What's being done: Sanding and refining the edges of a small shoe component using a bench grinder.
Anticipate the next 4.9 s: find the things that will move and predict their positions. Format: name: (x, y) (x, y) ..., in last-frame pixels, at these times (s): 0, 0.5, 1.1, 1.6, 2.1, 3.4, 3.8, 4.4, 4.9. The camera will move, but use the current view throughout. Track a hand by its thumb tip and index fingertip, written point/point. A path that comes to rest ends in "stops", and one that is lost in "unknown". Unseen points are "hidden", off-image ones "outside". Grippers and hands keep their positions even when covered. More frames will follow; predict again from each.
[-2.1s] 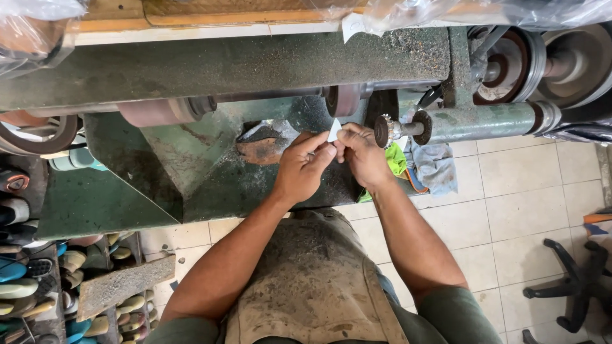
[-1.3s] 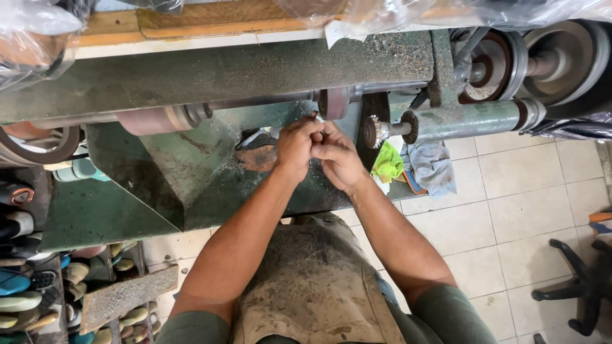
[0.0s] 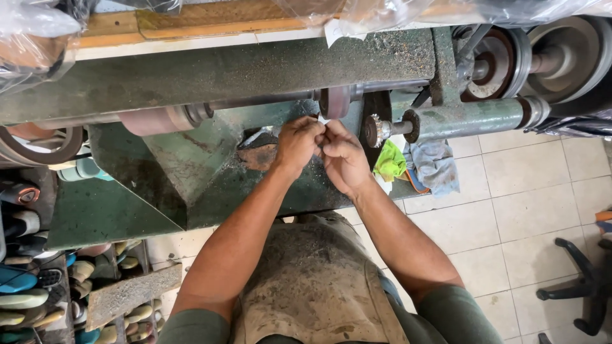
small white shoe piece: (322, 120) (320, 118) (324, 119) (347, 136) (334, 143) (327, 130) (335, 125) stops
left hand: (321, 125)/(324, 130) (320, 125)/(323, 131) (323, 121)/(327, 127) (341, 154)/(336, 152) (279, 121)/(291, 140) (323, 133)/(323, 136) (340, 147)/(339, 125) (354, 152)/(347, 122) (347, 157)/(336, 113)
right hand: (327, 151)/(315, 123) (329, 154)/(316, 118) (339, 150)/(320, 119) (348, 144)/(342, 137) (338, 143)/(336, 141) (333, 138)/(328, 139) (342, 128)/(336, 134) (341, 119)/(337, 125) (336, 122)/(332, 131)

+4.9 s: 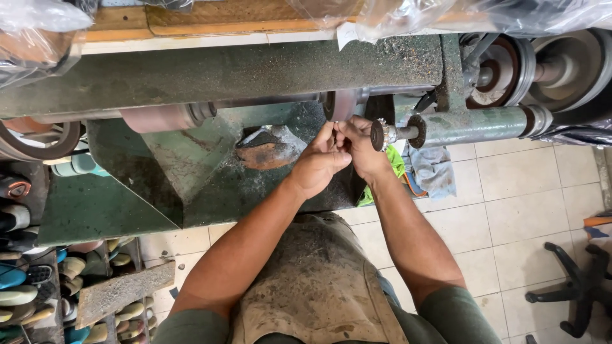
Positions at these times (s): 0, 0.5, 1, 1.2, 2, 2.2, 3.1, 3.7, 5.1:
small white shoe piece: (336, 125) (335, 124) (338, 124) (336, 124) (330, 125) (327, 117) (330, 121) (327, 141) (341, 125)
left hand: (350, 158)/(340, 113) (348, 165)/(338, 117) (347, 166)/(341, 114) (350, 154)/(351, 120) (325, 126)/(327, 133) (326, 119)/(327, 126) (328, 124)/(332, 128) (317, 142)/(316, 152) (349, 152)/(335, 123)
right hand: (340, 122)/(335, 130) (340, 128)/(334, 135) (343, 128)/(337, 137) (342, 119)/(338, 126) (343, 155)/(323, 124) (346, 151)/(324, 125) (351, 146)/(328, 119) (328, 148)/(329, 133) (342, 128)/(346, 127)

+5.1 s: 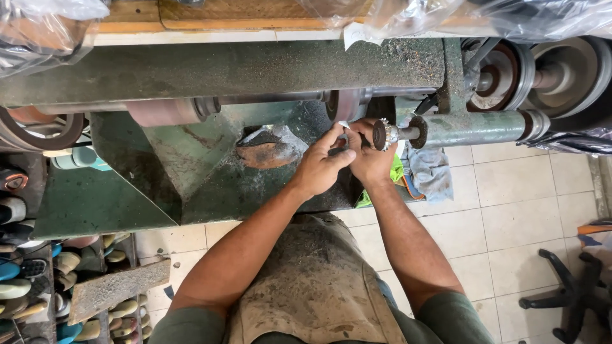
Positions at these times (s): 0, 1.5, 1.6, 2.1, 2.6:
small white shoe piece: (344, 125) (340, 134) (337, 144) (293, 177) (183, 247)
left hand: (352, 152)/(338, 123) (336, 148)/(332, 136) (330, 148)/(326, 140) (289, 173)/(287, 165) (59, 172)/(64, 168)
right hand: (345, 128)/(350, 127) (347, 137)/(343, 140) (345, 147)/(340, 150) (288, 181)/(292, 176) (188, 250)/(188, 247)

